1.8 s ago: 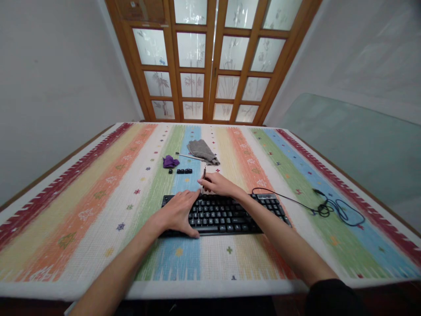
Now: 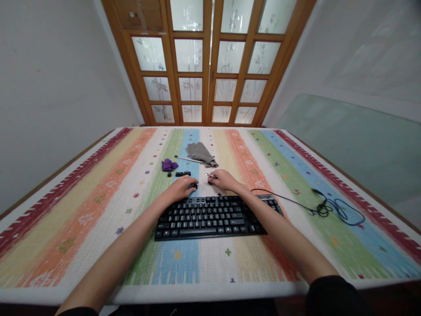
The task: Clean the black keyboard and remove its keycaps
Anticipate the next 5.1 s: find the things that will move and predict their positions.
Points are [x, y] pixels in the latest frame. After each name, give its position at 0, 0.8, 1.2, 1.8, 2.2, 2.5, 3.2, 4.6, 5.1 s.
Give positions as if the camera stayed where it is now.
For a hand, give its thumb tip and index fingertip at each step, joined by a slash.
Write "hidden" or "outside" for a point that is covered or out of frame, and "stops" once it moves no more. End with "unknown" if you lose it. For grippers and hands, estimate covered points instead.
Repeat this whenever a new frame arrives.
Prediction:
metal tweezers: [210, 176] [211, 176] [208, 174] [208, 174] [209, 172] [210, 171] [210, 170] [207, 168] [204, 166]
black keycap: [195, 185] [198, 181] [198, 175] [196, 172] stops
black keycap: [210, 182] [209, 181] [206, 178] [206, 177] [208, 177] [203, 179] [209, 176] [206, 174] [202, 174]
left hand: [194, 189]/[198, 186] [197, 184]/[201, 181] [197, 178]/[200, 174] stops
right hand: [209, 180]/[211, 182] [213, 184]/[209, 183] [205, 183]/[208, 179] [207, 182]/[205, 179] [207, 181]/[211, 179] [210, 180]/[208, 177] [210, 179]/[213, 180] [207, 178]/[207, 176] [202, 177]/[202, 175]

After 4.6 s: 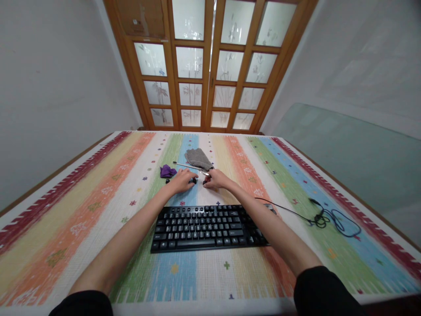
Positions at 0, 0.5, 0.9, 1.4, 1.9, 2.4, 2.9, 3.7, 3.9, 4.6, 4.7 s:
metal tweezers: [206, 175] [203, 173] [202, 174] [206, 171] [217, 183] [216, 190] [217, 192] [223, 195] [223, 197] [204, 188] [204, 187]
left hand: [192, 183]/[197, 179] [192, 183]/[197, 179] [192, 183]/[198, 178] [190, 184]/[196, 177] [208, 209]/[209, 202] [214, 213]/[213, 205] [208, 210]/[211, 204] [206, 212]/[209, 209] stops
right hand: [205, 186]/[206, 183] [201, 185]/[201, 182] [199, 184]/[200, 182] [202, 175]/[204, 177] [212, 188]/[217, 197] [208, 194]/[211, 200] [210, 199]/[211, 203] [217, 198]/[219, 202] [217, 201]/[218, 203] [199, 192]/[204, 198] [199, 190]/[204, 197]

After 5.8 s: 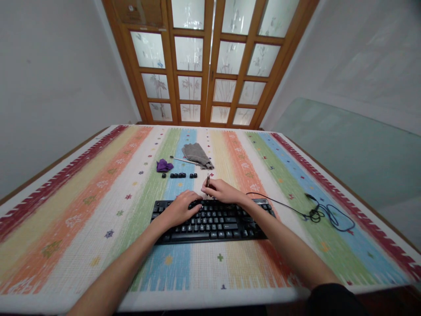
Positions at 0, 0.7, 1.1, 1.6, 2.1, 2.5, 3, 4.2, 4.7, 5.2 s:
metal tweezers: [208, 184] [208, 185] [204, 184] [207, 182] [217, 167] [209, 190] [208, 183] [204, 171] [215, 177] [221, 184]
black keycap: hidden hidden hidden [201, 199] [196, 190] [200, 180] [199, 175] stops
black keycap: hidden hidden hidden hidden hidden [207, 201] [206, 187] [202, 175] stops
left hand: [201, 206]/[204, 203] [201, 206]/[203, 203] [201, 205]/[203, 202] [200, 203]/[200, 200] [195, 194]/[196, 192] [199, 184]/[200, 182] [200, 178]/[200, 177] [198, 178]/[200, 173] [203, 186]/[205, 180] [211, 203]/[213, 199]
right hand: [202, 190]/[203, 192] [202, 189]/[204, 193] [199, 184]/[202, 190] [200, 185]/[204, 191] [211, 170]/[213, 177] [209, 204]/[208, 199] [206, 190]/[206, 190] [203, 178]/[202, 174] [217, 181]/[212, 187] [220, 193]/[224, 197]

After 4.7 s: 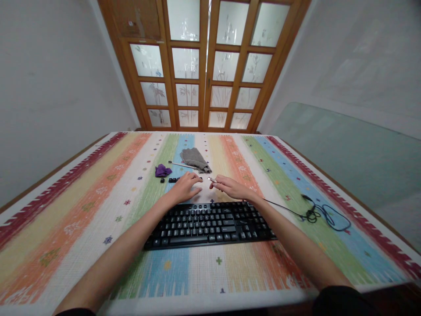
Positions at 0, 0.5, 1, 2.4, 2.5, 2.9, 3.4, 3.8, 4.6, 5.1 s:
metal tweezers: [212, 181] [218, 187] [224, 192] [227, 191] [227, 191] [216, 196] [213, 184] [215, 184] [220, 190] [228, 184]
left hand: [201, 190]/[203, 184] [209, 206]/[211, 202] [211, 215]/[213, 209] [208, 215]/[211, 208] [208, 215]/[211, 208] [208, 216]/[213, 207] [208, 216]/[212, 209] [209, 209]/[210, 202] [215, 211]/[215, 207] [213, 203]/[213, 202]
right hand: [214, 185]/[210, 191] [217, 196]/[222, 200] [220, 202]/[219, 200] [220, 197]/[221, 197] [219, 199]/[221, 198] [211, 204]/[212, 203] [209, 190]/[211, 193] [210, 189]/[212, 191] [216, 198]/[217, 199] [222, 190]/[221, 191]

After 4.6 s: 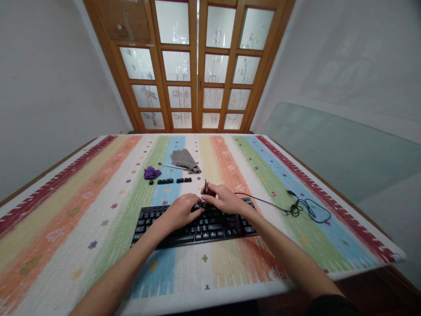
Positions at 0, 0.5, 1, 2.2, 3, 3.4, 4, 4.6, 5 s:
metal tweezers: [206, 189] [214, 183] [216, 178] [222, 184] [219, 190] [219, 188] [202, 197] [209, 183] [214, 182]
black keycap: [201, 203] [201, 199] [201, 189] [198, 178] stops
left hand: [202, 211]/[203, 206] [200, 203]/[200, 201] [199, 193]/[200, 192] [198, 180]/[197, 180] [199, 192]/[198, 192] [199, 213]/[201, 209] [200, 214]/[201, 208] [199, 213]/[201, 207] [206, 208]/[206, 201]
right hand: [202, 198]/[203, 198] [207, 189]/[207, 191] [209, 182]/[209, 183] [216, 189]/[216, 190] [211, 197]/[212, 197] [211, 192]/[213, 193] [200, 203]/[201, 205] [204, 187]/[206, 192] [209, 188]/[210, 190]

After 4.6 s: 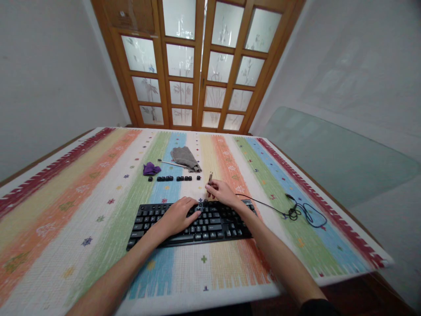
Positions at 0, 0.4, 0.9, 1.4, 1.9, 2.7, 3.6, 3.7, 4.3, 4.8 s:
metal tweezers: [210, 183] [216, 182] [220, 183] [222, 183] [223, 182] [221, 184] [220, 185] [220, 185] [221, 184] [224, 188]
black keycap: hidden [208, 201] [211, 197] [207, 192] [204, 178] stops
left hand: [199, 213]/[200, 206] [206, 208]/[206, 201] [210, 202]/[208, 200] [203, 196]/[202, 195] [201, 179]/[200, 178] [199, 178]/[199, 177] [196, 179]/[197, 179] [196, 179]/[197, 179] [196, 179]/[200, 176] [182, 177]/[186, 172]
right hand: [205, 186]/[207, 191] [211, 188]/[211, 189] [215, 189]/[214, 190] [216, 187]/[216, 189] [218, 186]/[217, 187] [216, 188]/[215, 189] [215, 189]/[214, 189] [215, 189]/[214, 189] [215, 188]/[215, 190] [217, 195]/[217, 195]

